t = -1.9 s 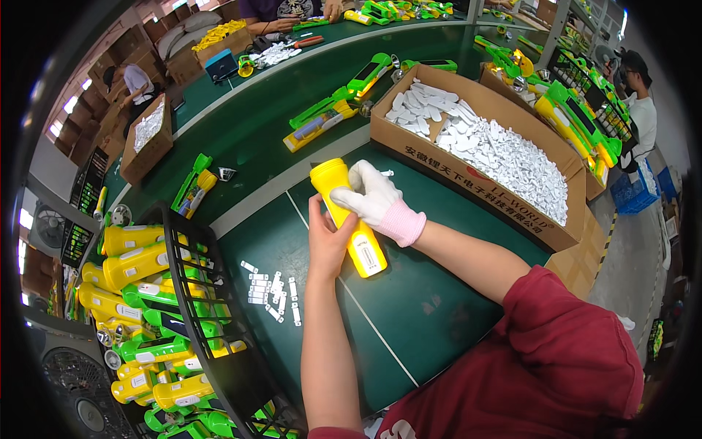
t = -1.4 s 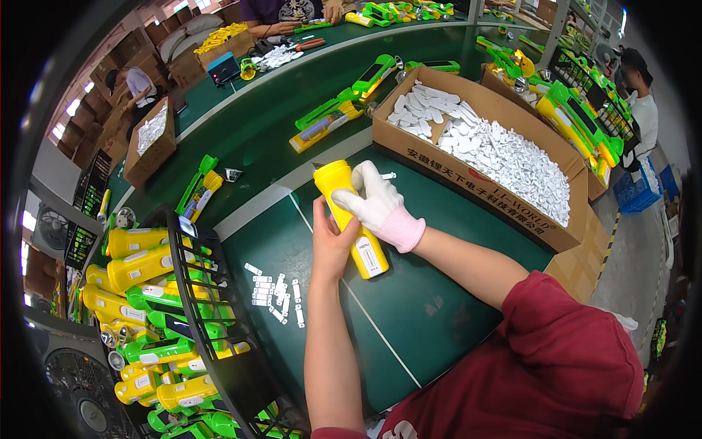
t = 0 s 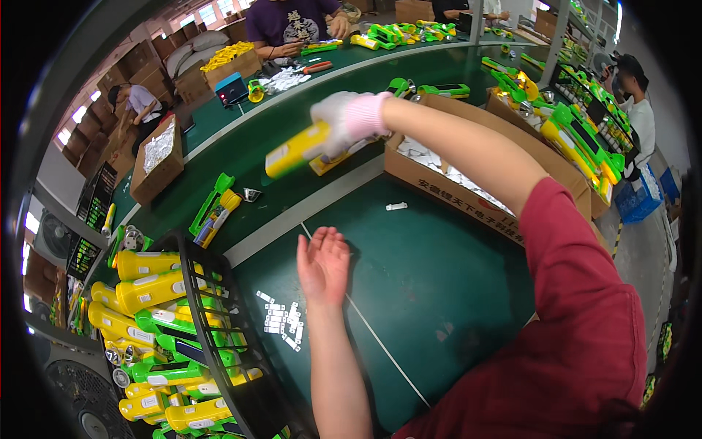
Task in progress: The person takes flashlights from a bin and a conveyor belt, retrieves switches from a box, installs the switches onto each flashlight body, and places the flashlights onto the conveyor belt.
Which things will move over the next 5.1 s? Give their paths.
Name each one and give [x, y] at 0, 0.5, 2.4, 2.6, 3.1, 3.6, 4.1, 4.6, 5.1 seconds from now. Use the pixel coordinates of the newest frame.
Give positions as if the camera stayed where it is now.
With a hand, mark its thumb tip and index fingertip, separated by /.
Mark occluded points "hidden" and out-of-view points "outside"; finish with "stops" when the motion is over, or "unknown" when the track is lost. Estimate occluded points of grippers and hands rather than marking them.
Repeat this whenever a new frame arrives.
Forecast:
yellow and green flashlight: [307, 146] [288, 127] [318, 122] stops
yellow and green flashlight: hidden hidden [323, 243] [322, 244] [324, 239] [332, 237] [335, 237] [334, 240] [344, 248]
white oval switch plate: hidden hidden hidden hidden [316, 230] [341, 234] [336, 222] [330, 229] [339, 235]
left hand: [300, 238]/[322, 231] [309, 240]/[329, 233] [304, 239]/[325, 221] [308, 238]/[325, 221] [321, 237]/[320, 220] [335, 238]/[328, 221] [352, 240]/[336, 222] [344, 239]/[329, 220] [333, 233]/[347, 234]
right hand: [332, 159]/[326, 134] [307, 123]/[305, 113] [447, 135]/[447, 128] [435, 120]/[436, 115] [322, 249]/[331, 232] [342, 235]/[331, 221] [338, 225]/[331, 213] [336, 227]/[322, 216] [325, 208]/[325, 194]

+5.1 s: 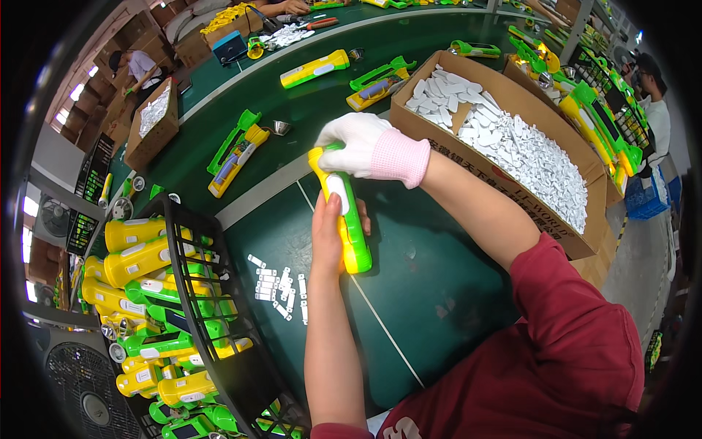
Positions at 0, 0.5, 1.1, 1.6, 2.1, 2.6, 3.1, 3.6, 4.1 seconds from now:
yellow and green flashlight: [342, 209] [327, 209] [320, 201] [313, 203] [313, 210] [307, 210] [311, 205] [300, 212] [300, 213]
white oval switch plate: [338, 194] [310, 188] [306, 190] [299, 194] [288, 194] [284, 198] [286, 191] [274, 204] [273, 208]
left hand: [330, 192]/[347, 194] [305, 195]/[338, 190] [314, 192]/[307, 177] [314, 196]/[305, 180] [299, 199]/[319, 184] [284, 199]/[311, 181] [289, 201]/[312, 177] [297, 219]/[297, 181] [302, 224]/[291, 174]
right hand: [322, 163]/[324, 149] [320, 189]/[311, 144] [342, 223]/[343, 194] [342, 222]/[340, 197] [522, 165]/[521, 161] [533, 154]/[532, 152] [533, 156]/[530, 153] [517, 181]/[516, 189] [402, 267]/[379, 249]

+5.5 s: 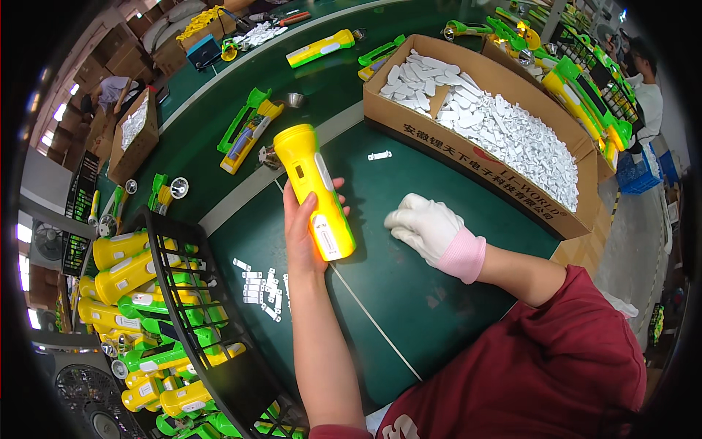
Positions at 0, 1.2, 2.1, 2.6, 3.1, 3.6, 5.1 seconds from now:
yellow and green flashlight: [315, 193] [327, 197] [334, 196] [335, 196] [336, 196] [342, 202] [349, 203]
white oval switch plate: hidden hidden [311, 184] [312, 183] [312, 183] [319, 188] [339, 199]
left hand: [309, 194]/[308, 171] [310, 192]/[324, 177] [322, 190]/[328, 170] [322, 189]/[329, 171] [320, 190]/[320, 167] [326, 195]/[335, 174] [344, 202]/[335, 171]
right hand: [398, 231]/[391, 223] [390, 225]/[391, 218] [332, 175]/[331, 170] [331, 171]/[334, 170] [331, 181]/[330, 166] [331, 184]/[323, 175] [317, 158]/[317, 132]

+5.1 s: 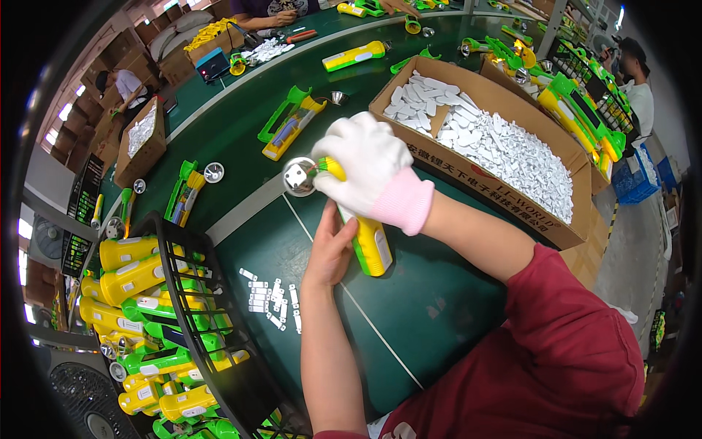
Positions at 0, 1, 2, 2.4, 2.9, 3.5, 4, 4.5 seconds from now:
yellow and green flashlight: [355, 217] [360, 224] [366, 233] [368, 233] [333, 229] stops
white oval switch plate: [346, 213] [354, 213] [354, 223] [359, 221] hidden hidden hidden hidden
small white switch button: hidden [369, 198] [370, 205] [371, 207] [321, 213] [314, 222] stops
left hand: [351, 215]/[341, 187] [374, 234]/[338, 183] [364, 220]/[322, 192] [369, 222]/[332, 190] [294, 207]/[321, 192] [278, 214]/[310, 187] [282, 213]/[309, 185] [276, 215]/[309, 186]
right hand: [327, 173]/[327, 149] [324, 163]/[335, 159] [314, 182]/[318, 178] [317, 182]/[331, 184] [332, 237]/[353, 216] [320, 228]/[330, 216] [314, 222]/[333, 219] [330, 237]/[341, 226]

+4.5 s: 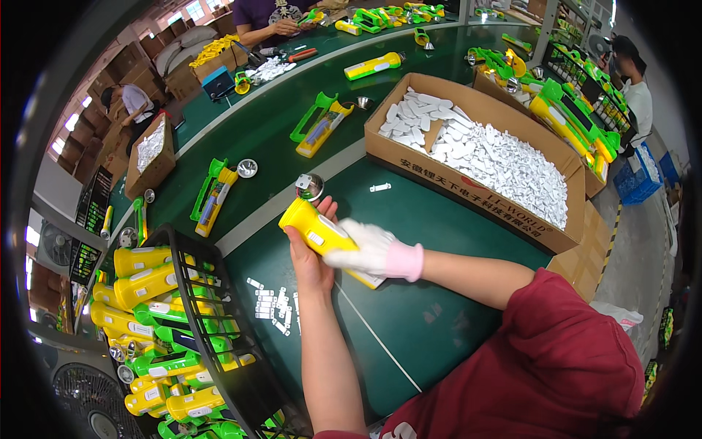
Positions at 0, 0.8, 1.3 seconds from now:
yellow and green flashlight: [331, 243] [291, 137] [286, 140]
left hand: [282, 226]/[312, 199] [299, 215]/[328, 201] [301, 215]/[328, 202]
right hand: [331, 247]/[343, 237] [284, 144]/[293, 145] [304, 132]/[299, 118]

